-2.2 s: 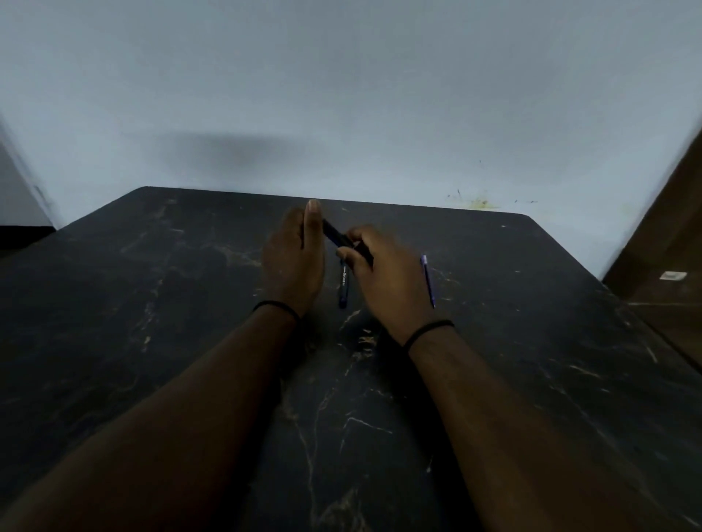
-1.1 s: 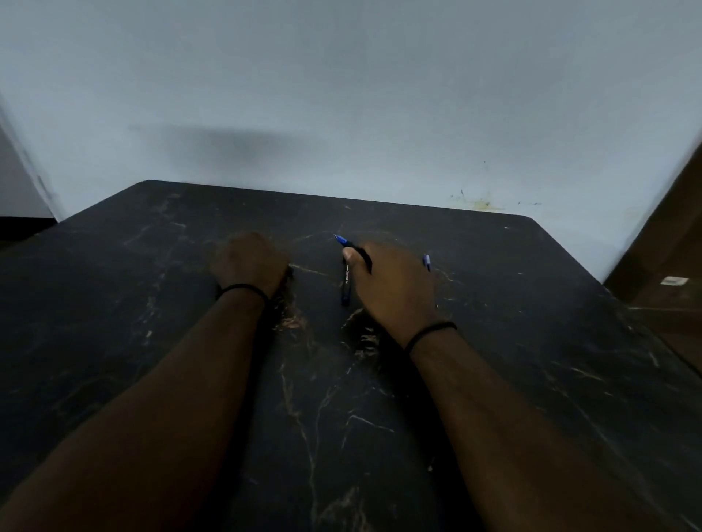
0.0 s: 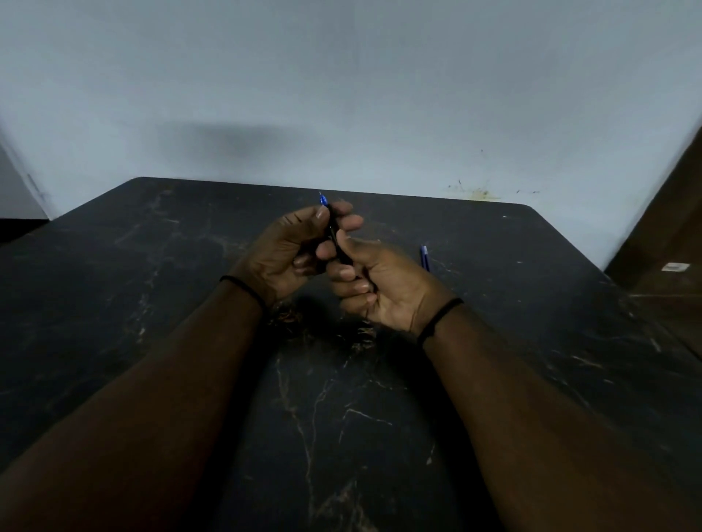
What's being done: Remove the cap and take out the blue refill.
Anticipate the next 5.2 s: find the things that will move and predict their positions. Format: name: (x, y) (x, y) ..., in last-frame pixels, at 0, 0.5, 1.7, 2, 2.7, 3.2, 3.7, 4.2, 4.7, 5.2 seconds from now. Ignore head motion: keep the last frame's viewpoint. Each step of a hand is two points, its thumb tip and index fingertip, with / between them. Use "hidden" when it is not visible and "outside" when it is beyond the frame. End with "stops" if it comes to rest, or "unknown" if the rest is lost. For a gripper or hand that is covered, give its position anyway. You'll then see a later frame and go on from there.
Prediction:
black pen barrel: (349, 263) (345, 249) (348, 256) (351, 259) (349, 249) (363, 246) (371, 241) (371, 243) (384, 233) (374, 237)
blue-tipped pen grip section: (327, 208) (317, 204) (320, 209) (321, 211) (320, 211) (294, 203) (295, 219) hidden hidden hidden
blue pen refill: hidden hidden hidden hidden hidden (337, 231) (346, 225) (346, 227) (363, 207) (399, 197)
left hand: (328, 216)/(350, 215) (320, 208)/(334, 208) (322, 213)/(333, 215) (323, 214)/(335, 216) (321, 213)/(332, 216) (291, 194)/(304, 208) (305, 215)/(302, 242) (294, 249)/(273, 251) (319, 212)/(305, 212) (380, 247)/(382, 240)
right hand: (335, 232)/(320, 255) (343, 224)/(326, 242) (341, 233)/(334, 242) (348, 224)/(327, 241) (339, 238)/(335, 242) (348, 237)/(353, 245) (357, 231)/(363, 241) (357, 234)/(360, 243) (369, 218)/(373, 225) (392, 202)/(398, 205)

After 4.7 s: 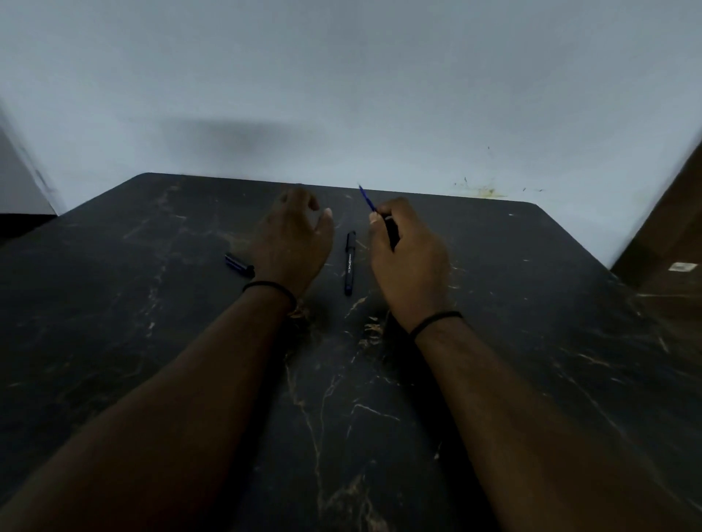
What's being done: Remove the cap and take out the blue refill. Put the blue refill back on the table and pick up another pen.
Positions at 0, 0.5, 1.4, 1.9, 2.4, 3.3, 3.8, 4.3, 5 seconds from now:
black pen barrel: (392, 230) (382, 234) (339, 215) (341, 218) (343, 221) (339, 218) stops
blue pen refill: (371, 204) (407, 194) (422, 189) (440, 208) (474, 221) (449, 258) hidden hidden hidden
left hand: (326, 209)/(312, 209) (387, 244)/(389, 237) (348, 217)/(341, 228) (351, 218)/(337, 239) (353, 221)/(345, 234) (350, 217)/(339, 232) (349, 219)/(339, 235) stops
right hand: (376, 214)/(380, 222) (400, 199)/(406, 202) (421, 186)/(425, 188) (440, 200)/(438, 207) (476, 220)/(474, 234) (440, 264)/(449, 260) (442, 255)/(443, 264) (424, 264)/(443, 249) (430, 261)/(451, 251)

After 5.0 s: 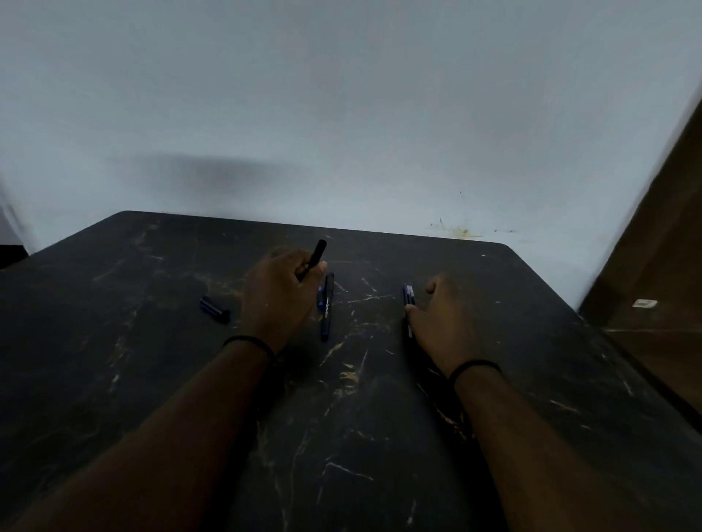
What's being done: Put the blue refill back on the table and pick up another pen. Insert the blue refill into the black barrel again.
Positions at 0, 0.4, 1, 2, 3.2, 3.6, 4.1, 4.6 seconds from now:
black pen barrel: (311, 262) (310, 262) (310, 262) (326, 272) (373, 296) (373, 300) (373, 302) (373, 309)
blue-tipped pen grip section: (320, 298) (320, 298) (320, 298) (320, 298) (320, 298) (320, 298) (312, 285) (304, 272)
blue pen refill: (407, 312) (397, 311) (363, 320) (402, 256) (383, 252) (378, 255) (379, 255) (370, 263)
left hand: (322, 263)/(313, 280) (321, 262)/(311, 279) (320, 264)/(313, 277) (334, 272)/(334, 267) (269, 257)/(260, 283) (324, 277)/(282, 291) (302, 275)/(277, 288) (302, 272)/(299, 283)
right hand: (407, 304)/(427, 294) (386, 301)/(406, 307) (367, 321)/(385, 327) (383, 259)/(385, 248) (370, 269)/(372, 273) (369, 271)/(370, 277) (369, 272)/(371, 279) (365, 277)/(365, 284)

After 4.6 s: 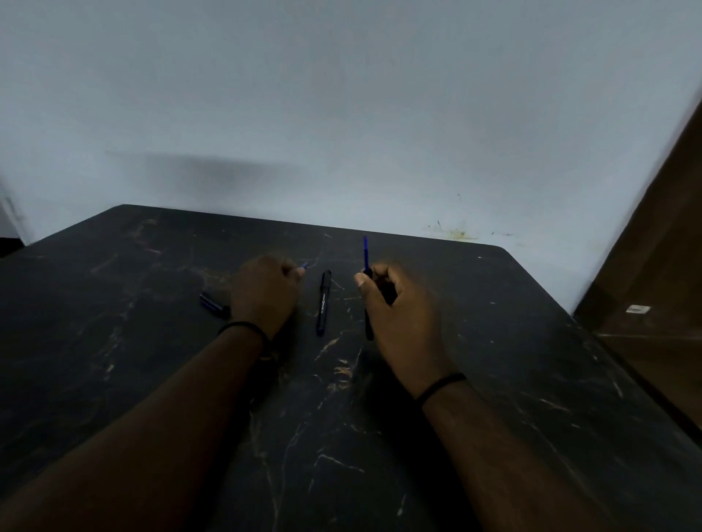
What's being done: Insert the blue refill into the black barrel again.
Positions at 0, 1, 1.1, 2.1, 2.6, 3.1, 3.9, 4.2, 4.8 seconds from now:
blue-tipped pen grip section: (301, 268) (320, 261) (320, 261) (338, 273) stops
blue pen refill: (366, 259) (341, 286) (341, 286) hidden hidden hidden hidden hidden hidden
left hand: (299, 268)/(296, 279) (311, 256)/(318, 258) (313, 256)/(319, 257) (332, 265)/(334, 269) (332, 264)/(338, 277) stops
right hand: (361, 273)/(361, 280) (348, 293)/(345, 297) (350, 293)/(346, 297) (353, 294)/(360, 284) (357, 290)/(361, 296) (357, 298)/(368, 296) (362, 287)/(364, 304) (359, 296)/(367, 300) (361, 287)/(363, 304)

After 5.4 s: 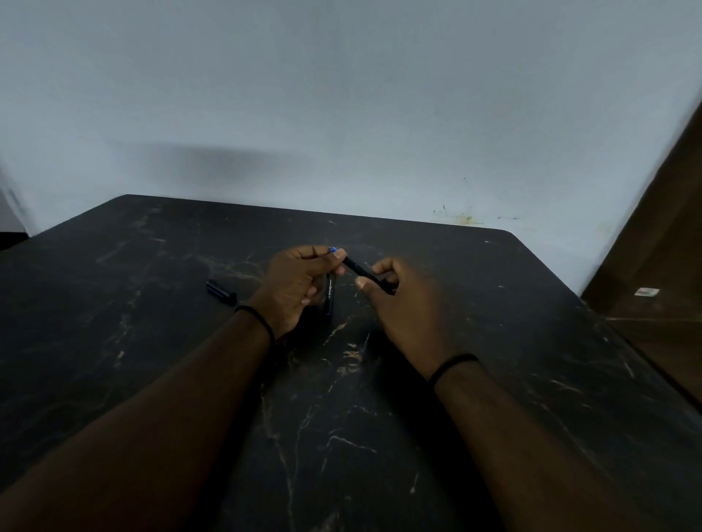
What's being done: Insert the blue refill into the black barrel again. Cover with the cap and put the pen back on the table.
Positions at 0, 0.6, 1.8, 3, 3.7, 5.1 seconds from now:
black pen barrel: (380, 283) (381, 284) (376, 282) (372, 283) (367, 290) (376, 283)
black pen cap: (220, 292) (220, 292) (220, 292) hidden (301, 250) (339, 261)
blue-tipped pen grip section: (343, 259) (344, 260) (340, 250) (336, 251) (330, 267) hidden
left hand: (338, 253)/(343, 262) (338, 254)/(342, 266) (347, 245)/(352, 254) (268, 270)/(262, 264) (289, 235)/(297, 239) (325, 246)/(335, 246)
right hand: (362, 278)/(371, 276) (365, 282)/(375, 284) (358, 278)/(361, 292) (358, 274)/(360, 301) (353, 286)/(357, 306) (360, 282)/(368, 282)

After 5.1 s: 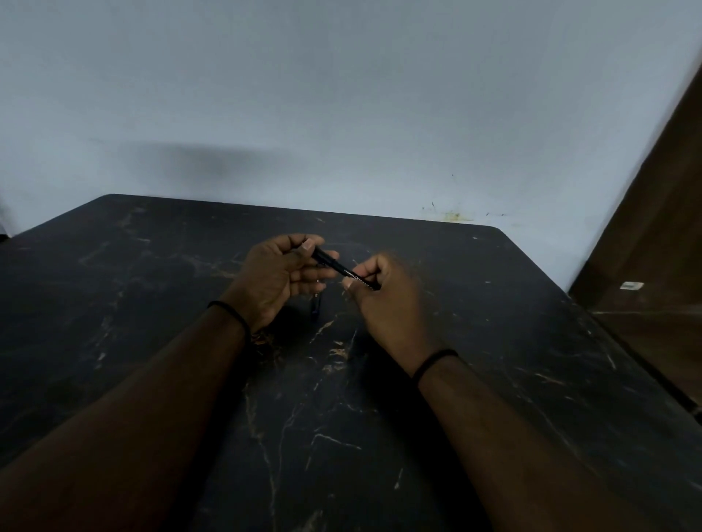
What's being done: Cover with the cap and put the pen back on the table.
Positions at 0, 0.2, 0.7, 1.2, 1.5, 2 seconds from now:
black pen barrel: (362, 280) (363, 277) (362, 281) (351, 283) (348, 284) (333, 283)
left hand: (311, 243)/(321, 244) (313, 241)/(325, 239) (315, 246)/(325, 244) (282, 224)/(290, 233) (283, 235)/(288, 241) (285, 240)/(289, 244)
right hand: (346, 279)/(354, 279) (348, 276)/(357, 278) (350, 278)/(358, 283) (346, 281)/(357, 295) (347, 283)/(359, 300) (329, 274)/(345, 288)

